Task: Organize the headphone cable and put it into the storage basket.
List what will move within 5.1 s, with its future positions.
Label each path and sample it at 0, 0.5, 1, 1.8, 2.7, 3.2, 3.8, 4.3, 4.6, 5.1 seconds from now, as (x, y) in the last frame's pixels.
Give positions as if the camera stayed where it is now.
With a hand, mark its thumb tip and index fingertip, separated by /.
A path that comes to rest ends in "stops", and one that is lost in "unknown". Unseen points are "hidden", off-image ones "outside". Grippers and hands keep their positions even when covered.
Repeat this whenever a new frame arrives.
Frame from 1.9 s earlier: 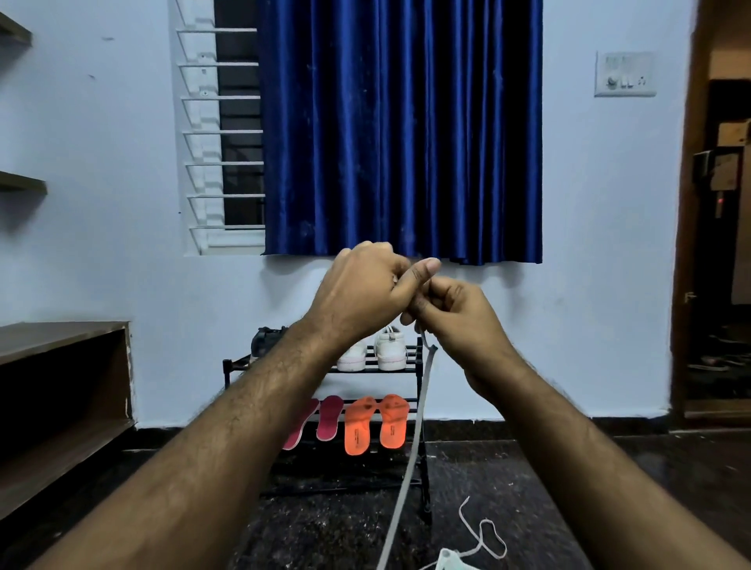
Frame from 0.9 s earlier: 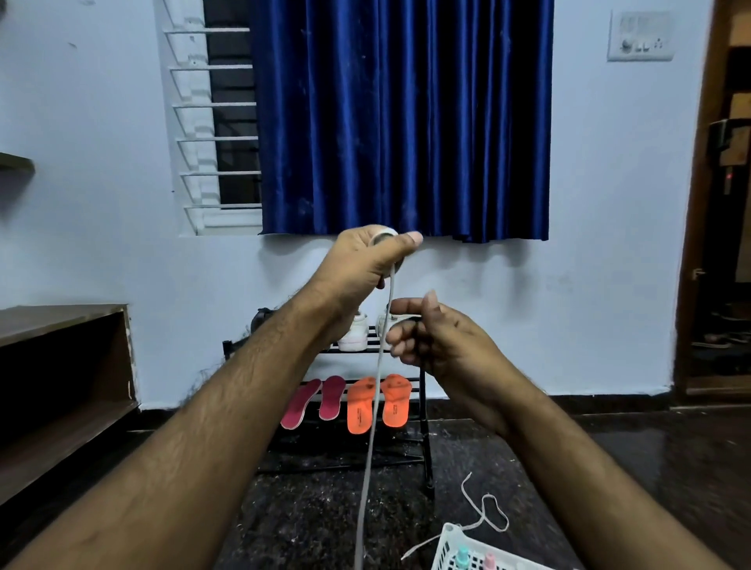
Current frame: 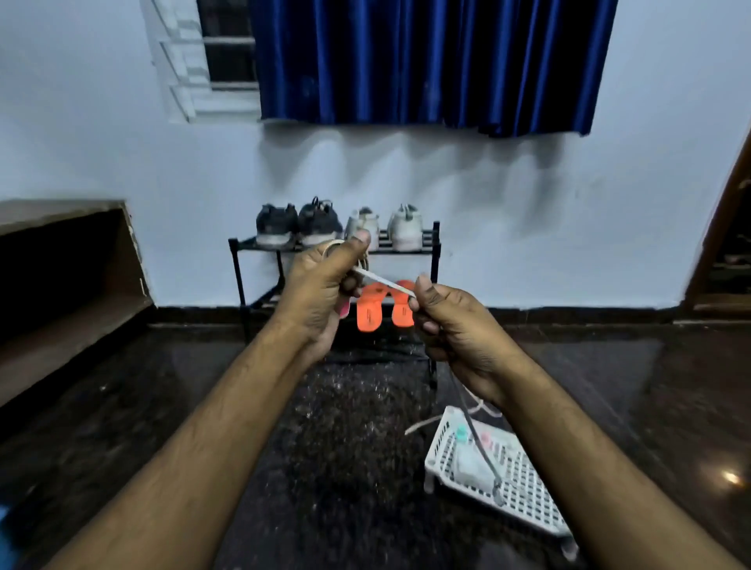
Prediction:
white flat cord: (387, 283) (363, 428) (366, 448) (366, 432) (388, 428) (372, 437) (366, 426) (383, 447) (359, 432) (370, 431)
left hand: (371, 236)/(360, 265) (348, 410)/(340, 427) (347, 390)/(357, 419) (361, 409)/(373, 410) (381, 433)/(390, 449) (364, 411)/(384, 426) (356, 412)/(377, 413) (387, 423)/(394, 459) (347, 405)/(366, 411) (357, 407)/(384, 431)
right hand: (418, 273)/(414, 307) (380, 406)/(382, 434) (381, 453)/(395, 476) (367, 446)/(363, 467) (396, 424)/(387, 436) (394, 425)/(393, 452) (365, 444)/(367, 471) (402, 412)/(399, 431) (370, 448)/(368, 475) (365, 455)/(358, 468)

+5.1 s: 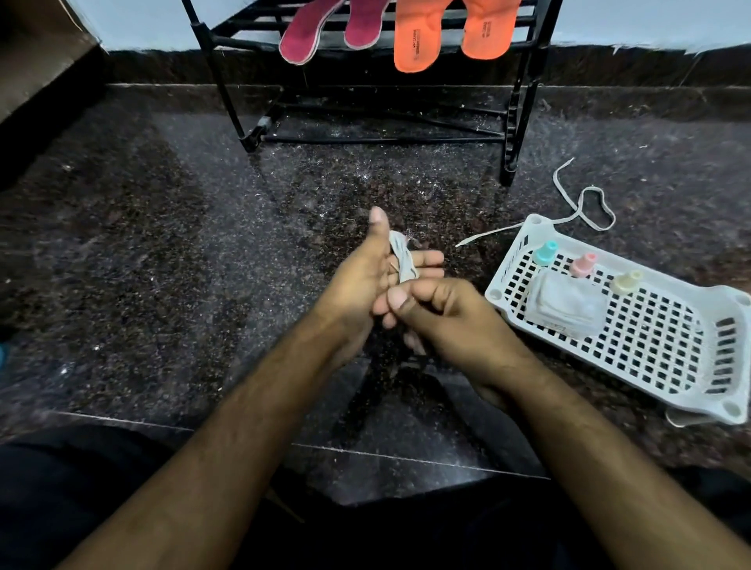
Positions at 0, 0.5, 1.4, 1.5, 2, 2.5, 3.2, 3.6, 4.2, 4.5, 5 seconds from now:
white flat cord: (402, 256) (413, 265) (429, 259) (434, 260) (504, 290) (668, 339) (729, 299) (743, 303) (637, 325) (622, 338) (629, 338)
left hand: (380, 214)/(427, 256) (398, 231)/(421, 239) (410, 233)/(424, 251) (414, 234)/(428, 251) (487, 256)/(504, 282) (665, 301)/(684, 329) (722, 289)/(734, 294) (737, 291)/outside (641, 310)/(643, 297) (613, 313)/(613, 296) (622, 273)/(612, 269)
right hand: (391, 295)/(378, 311) (427, 262)/(415, 263) (430, 265)/(414, 271) (433, 260)/(421, 269) (504, 288)/(498, 315) (669, 327)/(661, 357) (722, 293)/(708, 321) (736, 297)/(726, 333) (642, 317)/(657, 328) (627, 322)/(641, 326) (663, 276)/(665, 277)

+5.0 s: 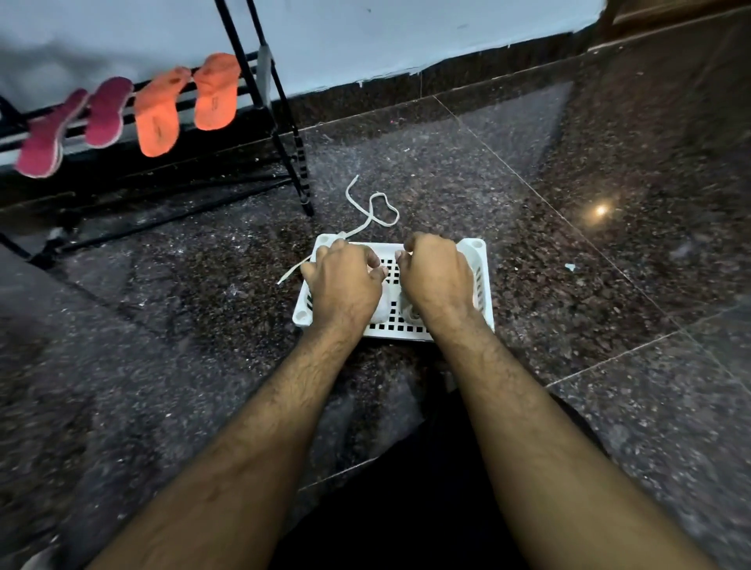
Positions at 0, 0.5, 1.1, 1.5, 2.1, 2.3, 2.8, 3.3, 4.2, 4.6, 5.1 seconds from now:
white flat cord: (370, 215) (370, 215) (369, 218) (349, 214) (222, 322) (209, 349) (261, 308) (217, 307) (221, 311) (225, 291) (214, 296)
left hand: (380, 261)/(376, 259) (267, 259)/(273, 253) (280, 266)/(285, 269) (266, 251)/(263, 242) (189, 342)/(212, 341) (145, 283)/(165, 277) (212, 318)/(219, 332) (109, 278)/(136, 302) (136, 288)/(219, 288) (109, 283)/(224, 283) (113, 286)/(218, 284)
right hand: (403, 253)/(410, 252) (304, 242)/(310, 218) (298, 270)/(305, 243) (283, 271)/(275, 234) (200, 325)/(222, 346) (184, 390)/(219, 397) (235, 285)/(252, 312) (231, 324)/(241, 347) (217, 349)/(237, 369) (233, 337)/(250, 356) (234, 346)/(243, 361)

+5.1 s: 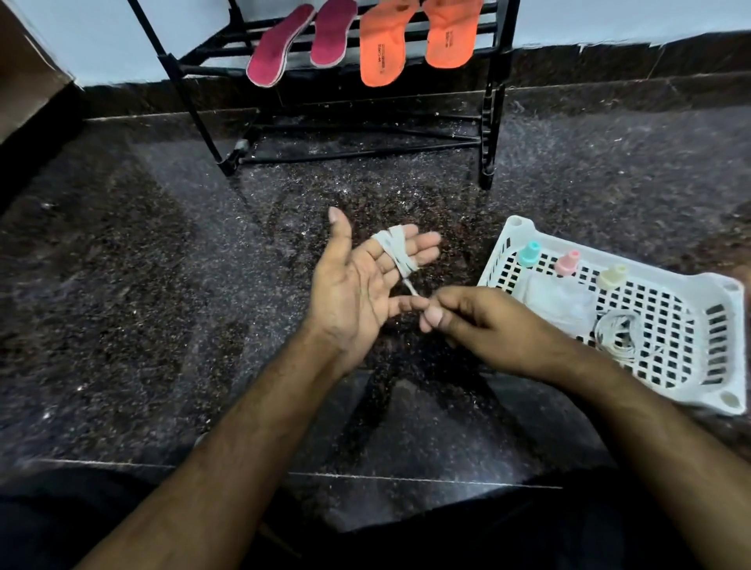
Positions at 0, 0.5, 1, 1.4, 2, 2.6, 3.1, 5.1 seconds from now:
white flat cord: (397, 250) (412, 273) (431, 272) (430, 270) (446, 256) (498, 249) (651, 242) (647, 293)
left hand: (342, 215)/(427, 243) (395, 234)/(407, 277) (423, 253)/(442, 268) (384, 238)/(459, 267) (402, 236)/(463, 248) (500, 255)/(524, 267) (694, 256)/(700, 277) unknown
right hand: (425, 314)/(427, 332) (427, 302)/(427, 313) (427, 303)/(427, 324) (436, 296)/(440, 294) (455, 274)/(458, 261) (518, 263)/(513, 263) (673, 257)/(664, 266) (668, 288)/(674, 290)

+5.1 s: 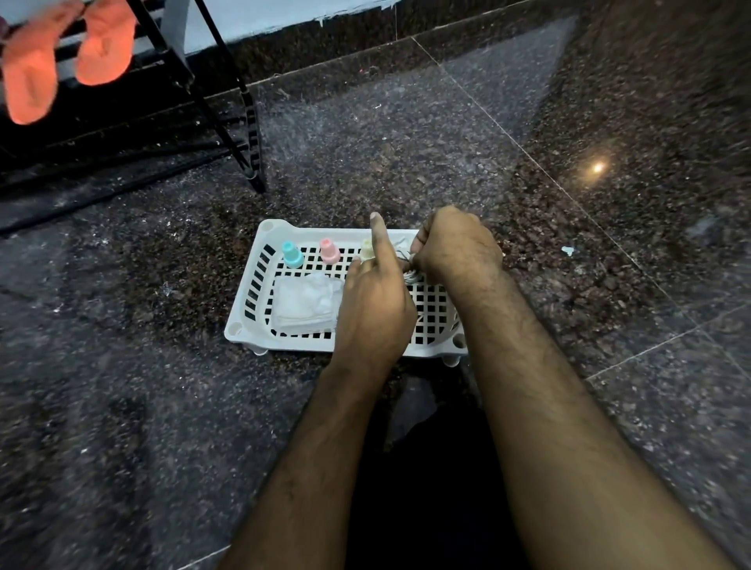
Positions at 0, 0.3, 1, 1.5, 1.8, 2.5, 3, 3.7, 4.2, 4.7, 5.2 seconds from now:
white flat cord: (379, 309) (379, 309) (379, 309) (379, 309) (379, 309) (333, 324) (327, 329) (320, 299) (317, 289) (317, 209) (308, 149)
white flat cord: (407, 255) (403, 260) (402, 263) (402, 263) (402, 263) (393, 303) (392, 314) (396, 286) (380, 283) (373, 209) (356, 151)
white plastic storage basket: (350, 290) (350, 290) (350, 290) (350, 290) (348, 296) (340, 298) (339, 304) (331, 276) (328, 267) (330, 187) (319, 128)
right hand: (409, 248)/(421, 246) (403, 246)/(417, 241) (373, 317)/(385, 308) (405, 359)/(402, 334) (374, 368)/(405, 331) (331, 403)/(304, 377) (322, 432)/(314, 402) (342, 360)/(339, 353) (362, 411)/(364, 333) (355, 295)/(353, 244) (349, 215)/(339, 168)

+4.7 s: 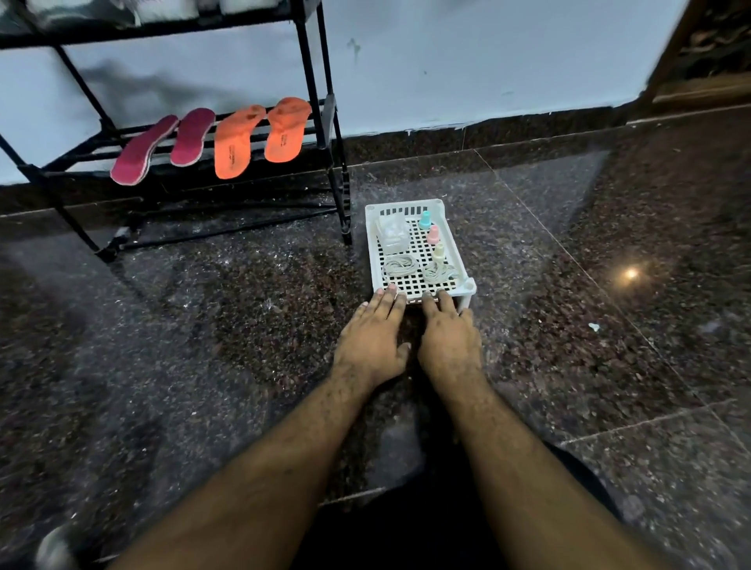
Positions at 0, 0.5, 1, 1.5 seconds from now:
white flat cord: (400, 264) (393, 216) (387, 199) (383, 193)
white flat cord: (439, 271) (427, 228) (420, 208) (418, 204)
white plastic storage basket: (415, 250) (407, 208) (401, 191) (396, 187)
left hand: (407, 342)/(399, 290) (403, 277)/(394, 236) (396, 252)/(391, 213) (388, 243)/(379, 204)
right hand: (422, 331)/(425, 293) (419, 273)/(418, 238) (412, 255)/(413, 218) (399, 247)/(403, 212)

